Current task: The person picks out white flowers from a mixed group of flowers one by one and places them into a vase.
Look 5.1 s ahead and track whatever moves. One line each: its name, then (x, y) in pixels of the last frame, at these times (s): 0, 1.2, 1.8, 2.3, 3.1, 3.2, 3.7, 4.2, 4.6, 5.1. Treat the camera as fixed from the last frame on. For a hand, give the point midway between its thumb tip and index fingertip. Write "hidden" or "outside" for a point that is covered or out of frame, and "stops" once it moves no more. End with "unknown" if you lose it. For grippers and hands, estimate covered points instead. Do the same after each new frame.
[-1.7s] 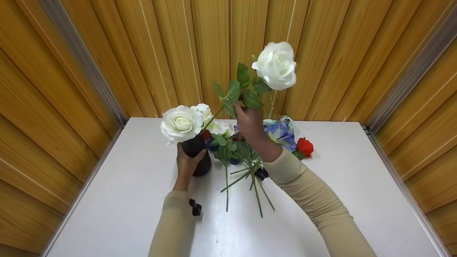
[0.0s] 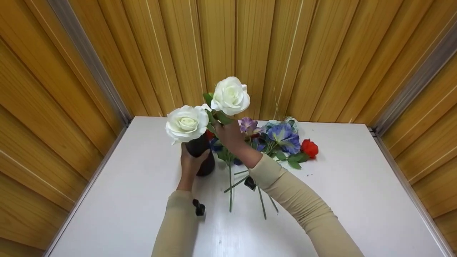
white rose with leafy stem: (230, 100) (222, 116) (219, 117) (212, 115) stops
white rose with loose petals: (230, 132) (230, 132) (230, 132) (230, 132) (230, 132) (230, 132) (231, 132) (231, 131) (234, 123) (248, 96)
right hand: (217, 117) (213, 126) (210, 129) (221, 140) (234, 161) (234, 163) (234, 165) (235, 164) (233, 158) (243, 140)

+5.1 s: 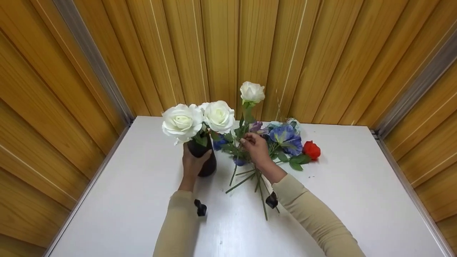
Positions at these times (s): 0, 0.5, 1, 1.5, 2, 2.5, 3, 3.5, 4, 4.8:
white rose with loose petals: (251, 97) (285, 106) (267, 98) (228, 95) (228, 77) (225, 72) (222, 74) (221, 76) (226, 67) (205, 79)
right hand: (245, 141) (249, 140) (233, 123) (217, 125) (214, 115) (215, 115) (214, 113) (215, 114) (215, 113) (206, 120)

